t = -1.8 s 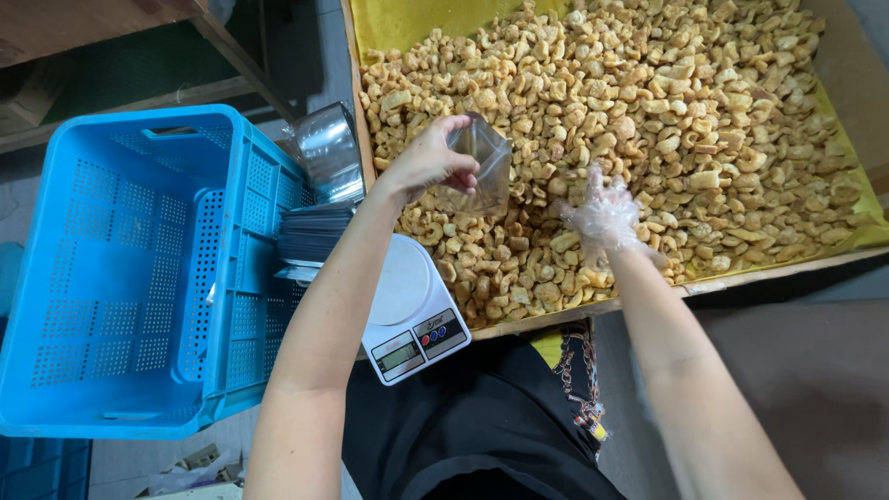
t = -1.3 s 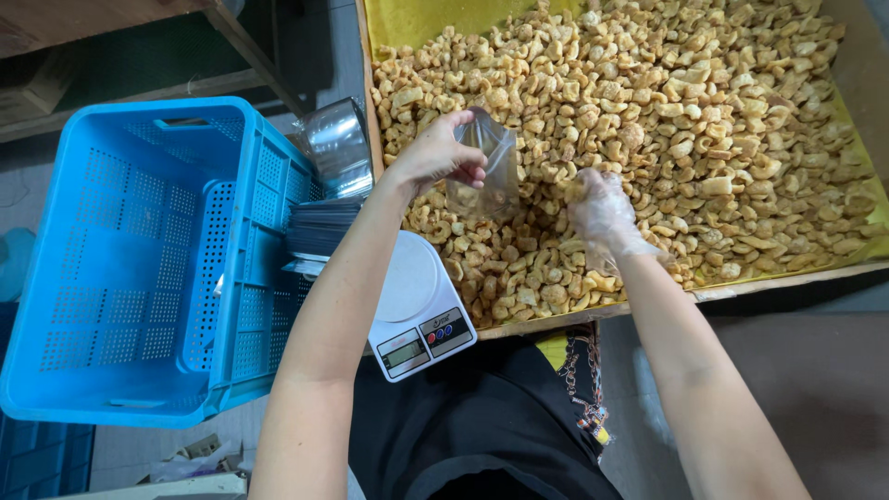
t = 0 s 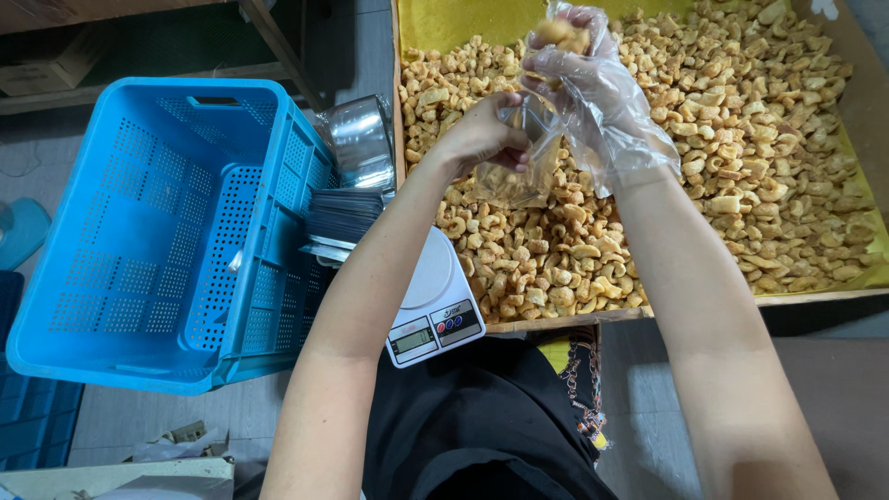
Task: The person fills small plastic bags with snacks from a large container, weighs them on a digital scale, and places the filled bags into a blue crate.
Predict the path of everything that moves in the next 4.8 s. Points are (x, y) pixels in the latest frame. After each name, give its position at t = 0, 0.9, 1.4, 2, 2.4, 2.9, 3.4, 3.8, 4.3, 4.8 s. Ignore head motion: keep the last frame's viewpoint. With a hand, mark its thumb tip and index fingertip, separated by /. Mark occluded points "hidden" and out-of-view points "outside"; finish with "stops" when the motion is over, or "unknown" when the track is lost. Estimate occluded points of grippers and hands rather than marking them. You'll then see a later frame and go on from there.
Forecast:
clear and silver plastic pouch: (522, 156) (521, 167) (509, 158) (499, 163) (517, 165) (507, 162) (494, 161) (496, 163) (500, 167) (519, 169)
handful of golden snacks: (558, 37) (539, 129) hidden hidden hidden hidden hidden hidden hidden hidden
handful of golden snacks: hidden hidden hidden (560, 183) (514, 97) hidden hidden hidden hidden hidden
handful of golden snacks: hidden hidden hidden hidden hidden hidden hidden hidden (568, 185) (518, 126)
left hand: (525, 144)/(519, 100) (521, 164)/(526, 123) (499, 161)/(502, 114) (490, 161)/(492, 116) (508, 153)/(514, 120) (510, 155)/(521, 109) (484, 157)/(488, 113) (484, 153)/(483, 112) (491, 164)/(493, 116) (512, 162)/(515, 123)
right hand: (544, 59)/(561, 24) (567, 79)/(552, 69) (551, 216)/(576, 171) (558, 201)/(545, 182) (514, 122)/(505, 78) (532, 159)/(513, 140) (598, 195)/(586, 173) (571, 270)/(564, 227) (556, 202)/(556, 189) (517, 114)/(509, 82)

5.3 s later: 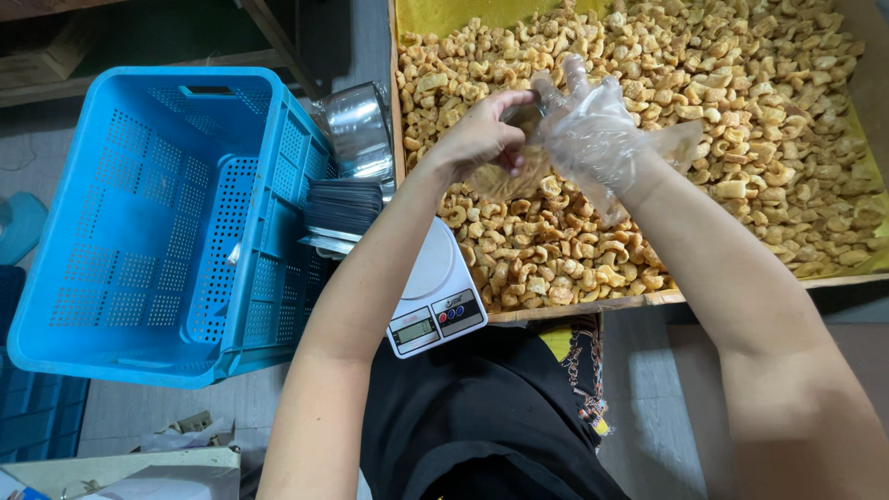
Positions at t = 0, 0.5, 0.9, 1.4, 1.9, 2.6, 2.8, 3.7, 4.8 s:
clear and silver plastic pouch: (514, 156) (495, 147) (492, 152) (495, 155) (511, 158) (522, 160) (518, 161) (505, 158) (521, 169)
left hand: (517, 143)/(528, 95) (488, 137)/(491, 94) (482, 146)/(485, 104) (487, 150)/(490, 106) (500, 154)/(509, 105) (511, 149)/(531, 105) (511, 152)/(526, 107) (491, 158)/(500, 113) (499, 157)/(520, 113)
right hand: (567, 160)/(532, 129) (590, 186)/(576, 175) (561, 232)/(557, 207) (575, 252)/(557, 234) (572, 170)/(566, 158) (570, 120)/(515, 116) (565, 142)/(531, 121) (569, 230)/(554, 209) (571, 128)/(526, 130)

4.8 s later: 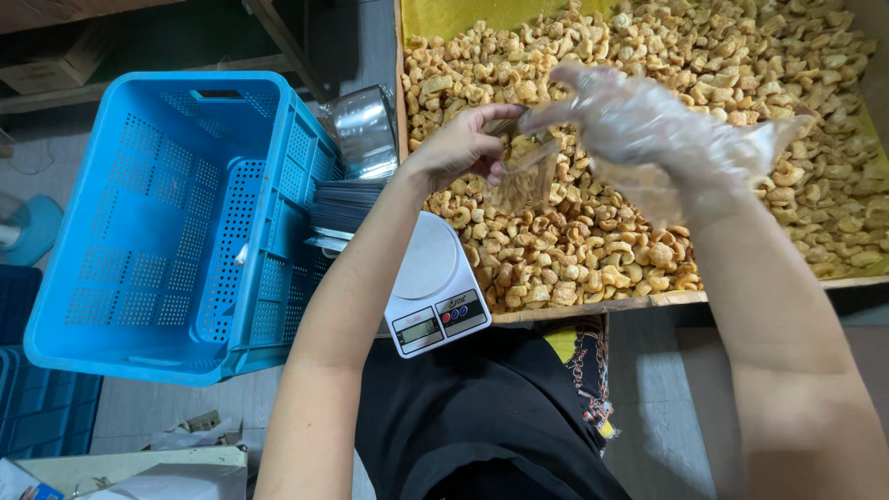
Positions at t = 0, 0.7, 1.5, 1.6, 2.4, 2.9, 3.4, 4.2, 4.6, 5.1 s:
clear and silver plastic pouch: (524, 167) (439, 169) (384, 230) (382, 233) (386, 225) (381, 230) (381, 230) (381, 230) (381, 230) (389, 223)
left hand: (501, 155)/(522, 111) (411, 180)/(425, 122) (360, 236)/(359, 183) (349, 244)/(348, 188) (362, 254)/(339, 187) (319, 285)/(293, 195) (327, 263)/(306, 180) (317, 259)/(286, 171) (326, 270)/(294, 175) (385, 224)/(380, 214)
right hand: (573, 125)/(529, 127) (556, 162)/(542, 125) (510, 227)/(504, 199) (515, 230)/(508, 201) (551, 218)/(544, 199) (528, 203)/(511, 191) (666, 222)/(642, 185) (455, 182)/(438, 160) (394, 180)/(369, 149) (470, 270)/(465, 251)

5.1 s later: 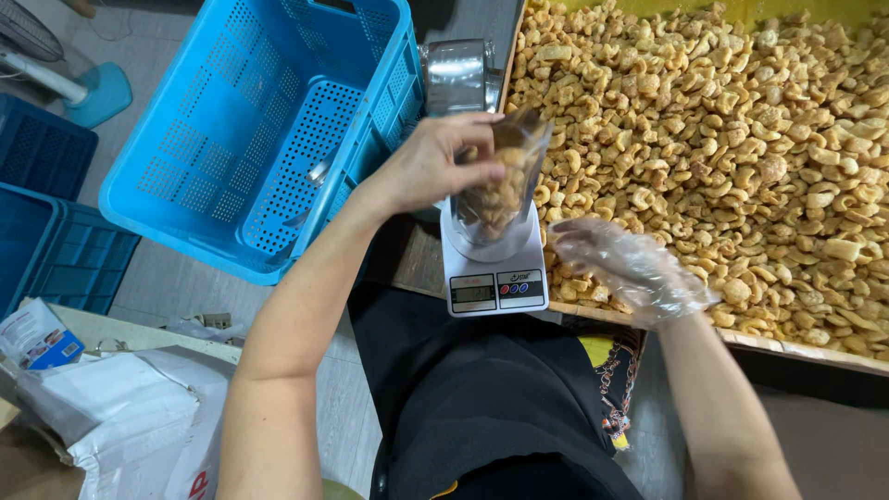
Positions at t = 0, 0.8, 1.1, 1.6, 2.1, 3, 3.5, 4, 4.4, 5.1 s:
clear and silver plastic pouch: (500, 178) (521, 178) (511, 328) (505, 348) (509, 342) (501, 340) (459, 290) (281, 24) (365, 67) (413, 151)
left hand: (502, 176)/(496, 166) (519, 91)/(484, 89) (531, 249)/(500, 243) (508, 269)/(502, 260) (512, 270)/(516, 245) (458, 282)/(445, 273) (422, 225)/(436, 223) (262, 13)/outside (362, 68)/(348, 48) (415, 119)/(407, 108)
right hand: (559, 249)/(552, 230) (618, 187)/(582, 191) (554, 257)/(546, 233) (521, 281)/(530, 269) (545, 269)/(533, 257) (538, 264)/(538, 257) (476, 208)/(471, 200) outside (355, 39)/(343, 36) (386, 74)/(378, 72)

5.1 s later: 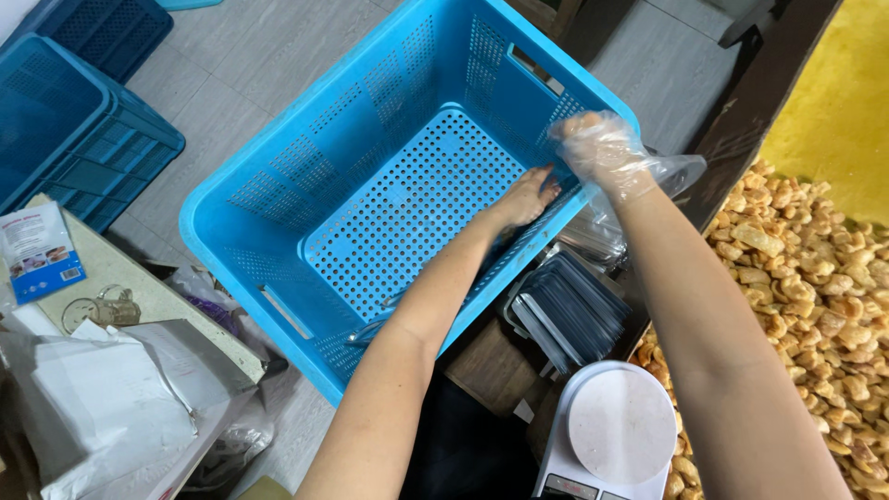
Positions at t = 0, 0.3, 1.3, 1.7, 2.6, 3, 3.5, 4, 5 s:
clear and silver plastic pouch: (535, 215) (510, 211) hidden hidden hidden hidden hidden hidden hidden
clear and silver plastic pouch: hidden hidden hidden (533, 292) (823, 422) (855, 439) (822, 431) (853, 458) (865, 463)
left hand: (557, 188)/(550, 165) (507, 177)/(498, 158) (535, 279)/(513, 280) (532, 281)/(528, 282) (808, 478)/(786, 458) (803, 470)/(825, 465) (779, 450)/(825, 441) (773, 453)/(835, 418) (764, 345)/(749, 342)
right hand: (567, 149)/(556, 138) (599, 160)/(582, 143) (744, 352)/(743, 321) (787, 422)/(783, 389) outside (844, 498)/(816, 483) (859, 479)/(849, 464) (858, 479)/(843, 466) outside

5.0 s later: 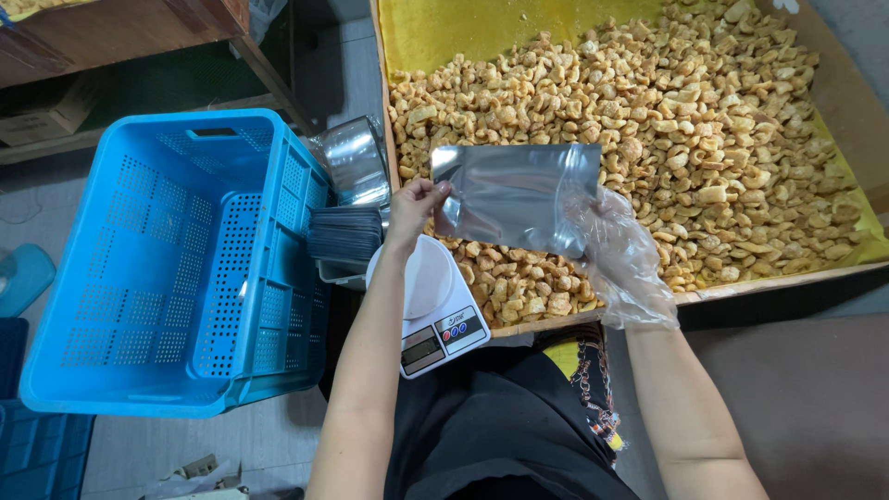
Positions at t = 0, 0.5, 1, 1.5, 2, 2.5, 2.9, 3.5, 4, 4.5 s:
clear and silver plastic pouch: (515, 197) (506, 175) (507, 176) (499, 188) (526, 185) (520, 184) (502, 182) (490, 171) (503, 159) (500, 161)
left hand: (447, 186)/(445, 192) (442, 180)/(438, 173) (460, 177)/(453, 170) (458, 180)/(453, 183) (447, 180)/(454, 188) (459, 182)/(466, 188) (495, 196)/(499, 188) (459, 173)/(483, 143) (472, 165)/(498, 132) (469, 166)/(492, 131)
right hand: (579, 204)/(573, 198) (559, 195)/(565, 178) (557, 200)/(565, 185) (552, 206)/(561, 192) (592, 183)/(594, 178) (571, 185)/(574, 171) (512, 192)/(501, 168) (628, 138)/(657, 101) (640, 161)/(673, 115) (631, 184)/(638, 157)

